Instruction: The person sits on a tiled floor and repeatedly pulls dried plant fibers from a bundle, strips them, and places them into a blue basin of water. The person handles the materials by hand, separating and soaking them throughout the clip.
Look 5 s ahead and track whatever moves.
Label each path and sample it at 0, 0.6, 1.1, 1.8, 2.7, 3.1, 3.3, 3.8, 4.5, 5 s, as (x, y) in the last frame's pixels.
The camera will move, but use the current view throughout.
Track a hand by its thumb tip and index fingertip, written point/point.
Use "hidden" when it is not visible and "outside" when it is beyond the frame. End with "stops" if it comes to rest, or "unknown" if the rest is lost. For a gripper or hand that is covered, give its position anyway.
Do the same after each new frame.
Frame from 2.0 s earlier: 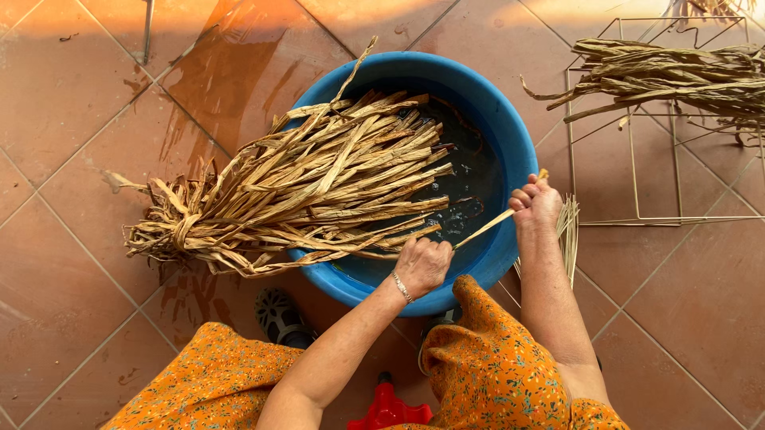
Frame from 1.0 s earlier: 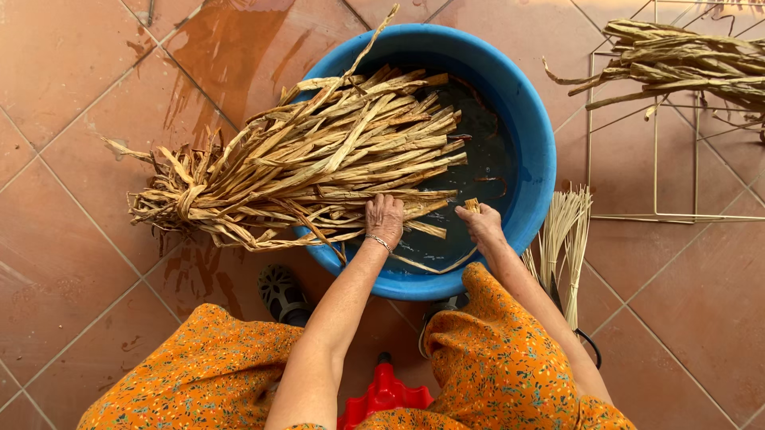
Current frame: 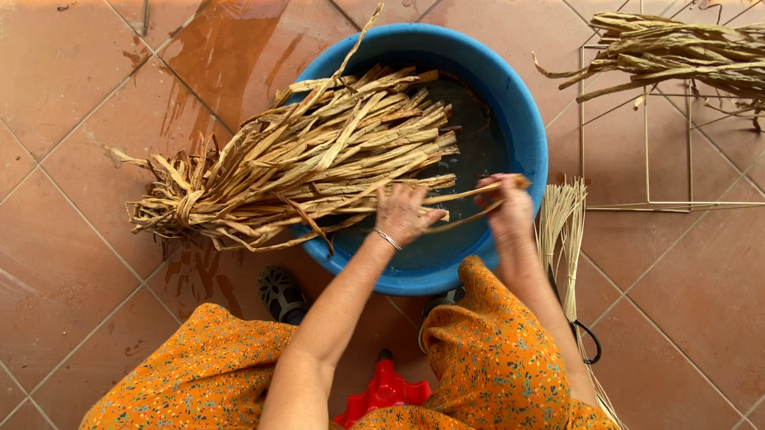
small handful of fiber strands: (472, 213) (486, 177) (488, 193) (550, 190) (451, 242) (459, 203) (468, 192) (516, 197) (512, 187) (447, 203)
left hand: (441, 214)/(423, 192) (487, 182)/(479, 180) (479, 206)/(472, 213) (424, 252)/(419, 256) (387, 183)/(387, 182) (445, 206)/(441, 202) (463, 189)/(459, 191) (486, 217)/(482, 220) (389, 240)/(396, 224) (350, 195)/(351, 192)
right hand: (510, 177)/(499, 181) (497, 158)/(478, 158) (533, 135)/(519, 144) (729, 126)/(709, 127) (445, 206)/(445, 203) (468, 175)/(455, 175) (471, 175)/(459, 180) (579, 146)/(570, 147) (560, 134)/(562, 132) (445, 215)/(437, 210)

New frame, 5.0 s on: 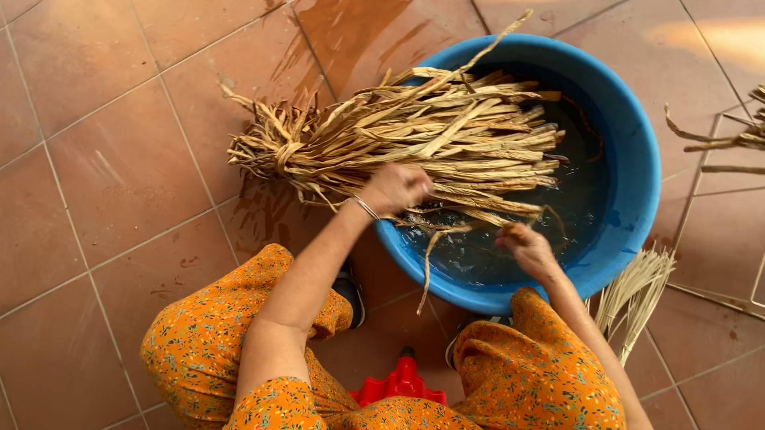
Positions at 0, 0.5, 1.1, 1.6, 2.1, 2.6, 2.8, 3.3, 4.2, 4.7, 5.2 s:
large tied bundle of dried fibers: (394, 143) (390, 145) (412, 138) (411, 162) (398, 156) (403, 159) (400, 160) (399, 166) stops
small handful of fiber strands: (508, 229) (517, 249) (546, 224) (537, 246) (535, 244) (548, 239) (544, 238) (593, 224) (657, 236) (666, 272) (677, 255)
left hand: (427, 190)/(427, 189) (404, 195)/(398, 123) (408, 106)/(415, 102) (427, 229)/(443, 207) (423, 193)/(441, 181) (415, 199)/(435, 186) (412, 207)/(434, 191) (443, 224)/(442, 190) (637, 251)/(620, 249) (538, 287)/(518, 289) (445, 251)/(446, 251)
right hand: (503, 240)/(496, 233) (480, 254)/(473, 245) (533, 186)/(532, 178) (501, 239)/(500, 228) (546, 211)/(540, 213) (550, 210)/(550, 212) (554, 206)/(547, 209) (602, 182)/(591, 177) (752, 167)/(731, 169) outside outside

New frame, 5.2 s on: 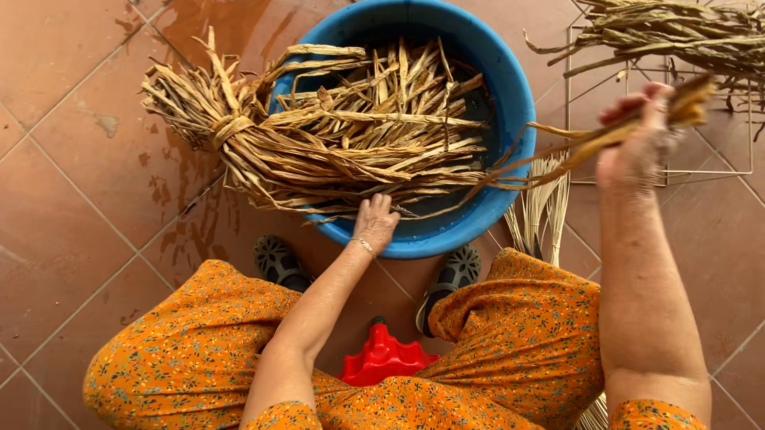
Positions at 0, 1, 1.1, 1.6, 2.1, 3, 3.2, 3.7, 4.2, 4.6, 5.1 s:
small handful of fiber strands: (574, 153) (526, 171) (528, 174) (520, 155) (586, 140) (600, 182) (607, 186) (612, 204) (603, 164) (537, 139) (515, 149)
left hand: (390, 219)/(391, 218) (386, 148)/(386, 152) (405, 139)/(401, 142) (512, 121)/(507, 122) (580, 151)/(569, 149) (437, 238)/(428, 240) (414, 233)/(410, 234) (375, 219)/(377, 217) (378, 221)/(381, 220) (384, 182)/(387, 181) (424, 136)/(428, 135)
right hand: (672, 94)/(650, 96) (536, 111)/(537, 107) (525, 113)/(527, 108) (536, 90)/(519, 93) (668, 80)/(651, 85) (739, 164)/(731, 156) (757, 172)/(749, 163) unknown

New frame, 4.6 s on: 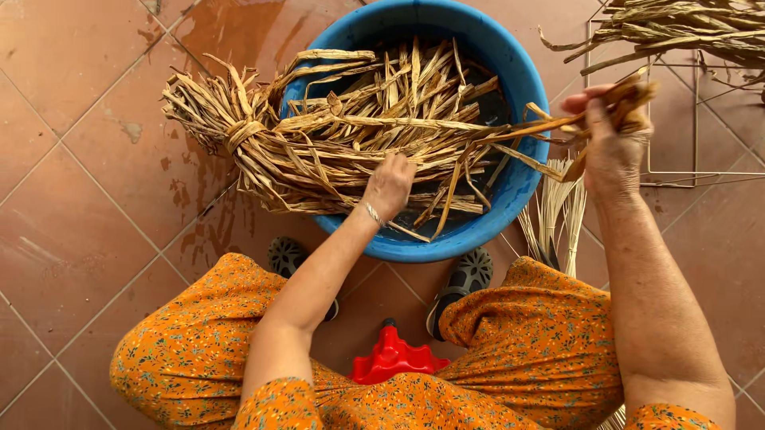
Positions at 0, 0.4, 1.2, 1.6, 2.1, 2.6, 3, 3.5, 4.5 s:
large tied bundle of dried fibers: (329, 141) (329, 141) (367, 143) (356, 156) (349, 154) (349, 163) (339, 160) (342, 162) (337, 177)
small handful of fiber strands: (556, 134) (533, 144) (539, 142) (547, 122) (564, 138) (361, 152) (357, 174) (371, 173) (365, 162)
left hand: (401, 179)/(404, 178) (440, 132)/(444, 132) (350, 110)/(345, 112) (297, 128)/(293, 134) (317, 168)/(306, 165) (326, 193)/(325, 187) (331, 208)/(332, 192) (330, 188)/(328, 183) (290, 171)/(293, 170)
right hand: (588, 100)/(585, 96) (540, 108)/(541, 98) (566, 91)/(550, 103) (597, 61)/(581, 68) (637, 17)/(629, 32) (353, 151)/(353, 155) (335, 177)/(334, 169) (351, 166)/(353, 162) (350, 163)/(349, 155)

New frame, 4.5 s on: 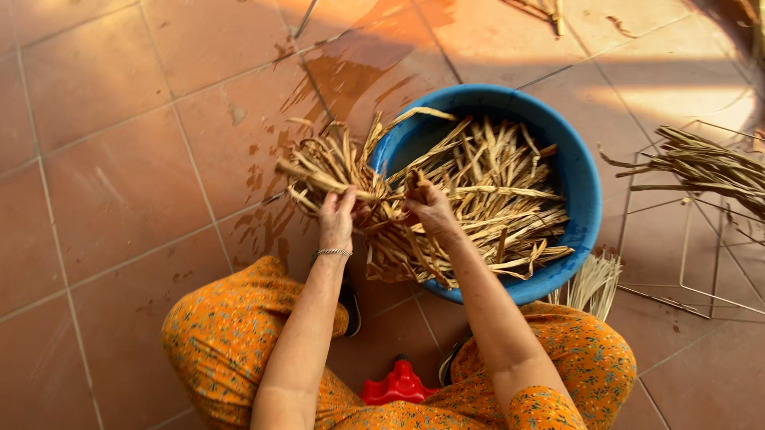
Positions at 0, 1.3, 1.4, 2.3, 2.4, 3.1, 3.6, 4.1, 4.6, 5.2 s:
large tied bundle of dried fibers: (418, 203) (454, 240) (446, 246) (456, 259) (456, 259) (456, 259) (456, 259) (456, 259) (456, 259) (423, 197)
small handful of fiber strands: (418, 203) (441, 210) (441, 205) (529, 244) (535, 248) (535, 237) (577, 227) (635, 253) (592, 239) (610, 256)
single long dried fiber strand: hidden (411, 255) (423, 250) (352, 177) (357, 168) (373, 211) (248, 215) (231, 149) (274, 82) hidden
left hand: (349, 190)/(351, 191) (390, 206)/(391, 203) (384, 206)/(381, 205) (361, 212)/(362, 205) (365, 221)/(370, 212) (349, 215)/(350, 206) (234, 105)/(245, 119) (177, 74)/(189, 96) outside (426, 272)/(454, 222)
right hand: (406, 199)/(406, 193) (424, 207)/(418, 202) (425, 203)/(418, 200) (451, 213)/(456, 217) (456, 204)/(464, 206) (454, 198)/(456, 190) (601, 149)/(584, 158) (717, 207)/(716, 208) (653, 183)/(631, 185) (679, 208)/(662, 210)

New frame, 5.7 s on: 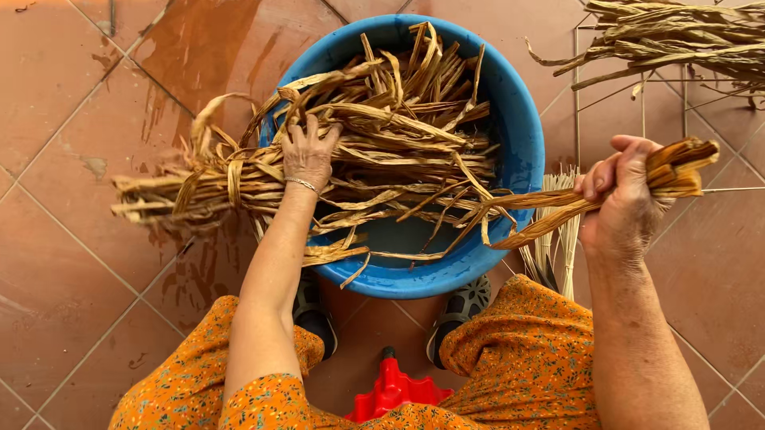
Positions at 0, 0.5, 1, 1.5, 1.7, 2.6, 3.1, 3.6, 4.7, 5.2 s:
large tied bundle of dried fibers: (329, 161) (324, 160) (317, 164) (315, 191) (315, 191) (315, 191) (315, 191) (315, 191) (315, 191) (338, 196)
small handful of fiber strands: (550, 211) (564, 204) (571, 195) (511, 218) (491, 225) (477, 236) (478, 243) (545, 187) (600, 191) (613, 167)
left hand: (322, 157)/(343, 130) (360, 174)/(350, 151) (390, 169)/(392, 159) (390, 178)/(389, 170) (371, 186)/(378, 172) (445, 204)/(453, 181) (477, 194)/(469, 191) (532, 231)/(519, 230) (389, 228)/(381, 242) (295, 199)/(296, 197)
right hand: (643, 143)/(620, 148) (669, 150)/(632, 159) (720, 151)/(674, 150) (501, 153)/(490, 163) (468, 163)/(455, 176) (468, 181)/(456, 163) (493, 179)/(465, 186) (586, 110)/(567, 126) outside/(752, 135) outside/(756, 109)

